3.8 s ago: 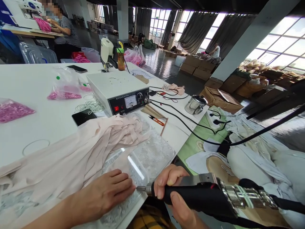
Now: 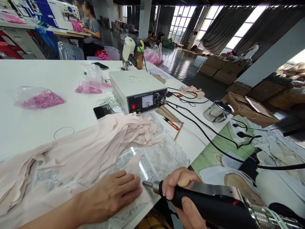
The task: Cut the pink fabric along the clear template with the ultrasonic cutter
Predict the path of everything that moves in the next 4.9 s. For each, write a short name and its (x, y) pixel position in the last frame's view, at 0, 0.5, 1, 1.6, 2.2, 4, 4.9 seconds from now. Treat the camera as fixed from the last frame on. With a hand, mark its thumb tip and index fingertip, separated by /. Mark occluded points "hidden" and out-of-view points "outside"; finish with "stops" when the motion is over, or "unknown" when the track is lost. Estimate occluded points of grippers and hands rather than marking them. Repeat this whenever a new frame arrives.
black handheld ultrasonic cutter: (212, 205) (212, 205) (211, 196) (207, 192) (212, 207) hidden (215, 216)
pale pink fabric piece: (125, 198) (125, 196) (124, 195) (124, 192) (129, 191) (129, 196) (123, 200)
left hand: (133, 194)/(144, 193) (134, 193)/(144, 192) (127, 192)/(142, 191) (127, 191)/(142, 190) (122, 185)/(141, 184) (121, 185)/(138, 185) (138, 173)/(138, 174)
right hand: (186, 196)/(180, 188) (181, 196)/(178, 188) (179, 189)/(175, 179) (178, 185)/(174, 176) (181, 203)/(173, 190) unknown

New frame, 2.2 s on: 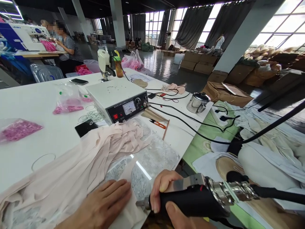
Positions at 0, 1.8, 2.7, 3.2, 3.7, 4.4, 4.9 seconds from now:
black handheld ultrasonic cutter: (193, 200) hidden (193, 209) (190, 211) (185, 215) (184, 212) (184, 212)
pale pink fabric piece: (122, 207) (121, 212) (115, 218) (118, 216) (119, 215) stops
left hand: (113, 203)/(133, 196) (112, 203)/(130, 197) (129, 185)/(129, 186) (130, 184)/(132, 182) (131, 186)/(134, 183) (129, 185)/(133, 186) (132, 189)/(132, 189)

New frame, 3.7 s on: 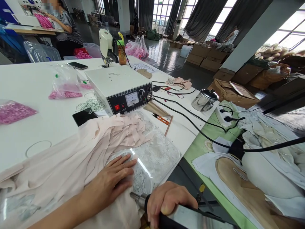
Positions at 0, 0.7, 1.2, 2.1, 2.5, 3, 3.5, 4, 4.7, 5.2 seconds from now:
black handheld ultrasonic cutter: (191, 221) (199, 217) (193, 212) hidden hidden hidden hidden hidden (224, 212) hidden
pale pink fabric piece: (117, 210) (117, 210) (118, 207) (118, 206) (118, 206) (118, 206) (118, 206) (115, 214) (115, 216) (111, 228)
left hand: (130, 180)/(132, 177) (128, 179)/(131, 180) (130, 183)/(130, 183) (130, 186)/(132, 180) (130, 185)/(132, 180) (131, 187)/(132, 180) (131, 189)/(133, 181) (131, 191)/(132, 184) (110, 187)/(111, 186) (121, 206)/(120, 198)
right hand: outside/(160, 218) outside/(165, 221) (171, 222)/(166, 225) (166, 176)/(166, 170) (165, 179)/(164, 168) (166, 177)/(164, 169) (160, 182)/(160, 176) (167, 187)/(162, 179) (190, 161)/(185, 156) (143, 216)/(134, 206)

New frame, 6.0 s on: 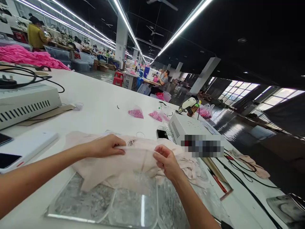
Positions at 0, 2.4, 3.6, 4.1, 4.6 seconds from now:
pale pink fabric piece: (122, 167) (116, 142) hidden hidden hidden
pale pink fabric piece: hidden (151, 156) (144, 169) (134, 186) (139, 185)
left hand: (126, 155)/(126, 151) (124, 139)/(125, 141) unknown
right hand: (154, 151)/(156, 154) (158, 144)/(156, 140) (161, 180)/(159, 181) (162, 189)/(160, 181) (173, 199)/(169, 198)

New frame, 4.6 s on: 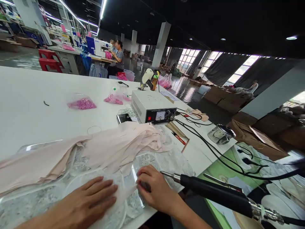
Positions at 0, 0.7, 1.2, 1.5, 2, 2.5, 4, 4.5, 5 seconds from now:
black handheld ultrasonic cutter: (222, 196) (222, 196) (219, 188) (216, 179) (192, 161) (180, 160) (169, 155) stops
left hand: (102, 211)/(117, 204) (113, 208)/(135, 198) unknown
right hand: (140, 185)/(135, 186) (175, 193)/(171, 198) (202, 188)/(203, 172) (205, 177)/(202, 166) (191, 173)/(184, 166) (178, 172)/(173, 168) (169, 167)/(164, 164) stops

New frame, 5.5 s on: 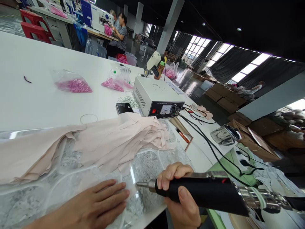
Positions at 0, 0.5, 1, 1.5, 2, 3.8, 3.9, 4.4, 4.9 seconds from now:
black handheld ultrasonic cutter: (212, 193) (209, 190) (202, 193) (200, 192) (209, 202) (207, 206) (214, 206) (221, 199) (225, 194)
pale pink fabric piece: (96, 195) (96, 195) (96, 195) (96, 195) (96, 195) (96, 195) (93, 197) (91, 206) (103, 192)
left hand: (105, 209)/(131, 208) (105, 208)/(132, 210) (101, 210)/(130, 208) (102, 210)/(130, 208) (103, 211)/(130, 209) (104, 211)/(130, 205) (107, 213)/(130, 206) (90, 220)/(113, 209) (122, 198)/(133, 193)
right hand: (184, 188)/(177, 180) (180, 185)/(175, 178) (175, 191)/(168, 183) (173, 190)/(167, 184) (178, 197)/(172, 189) (178, 201)/(171, 193) (182, 200)/(175, 191) (186, 187)/(181, 180) (189, 183)/(187, 174)

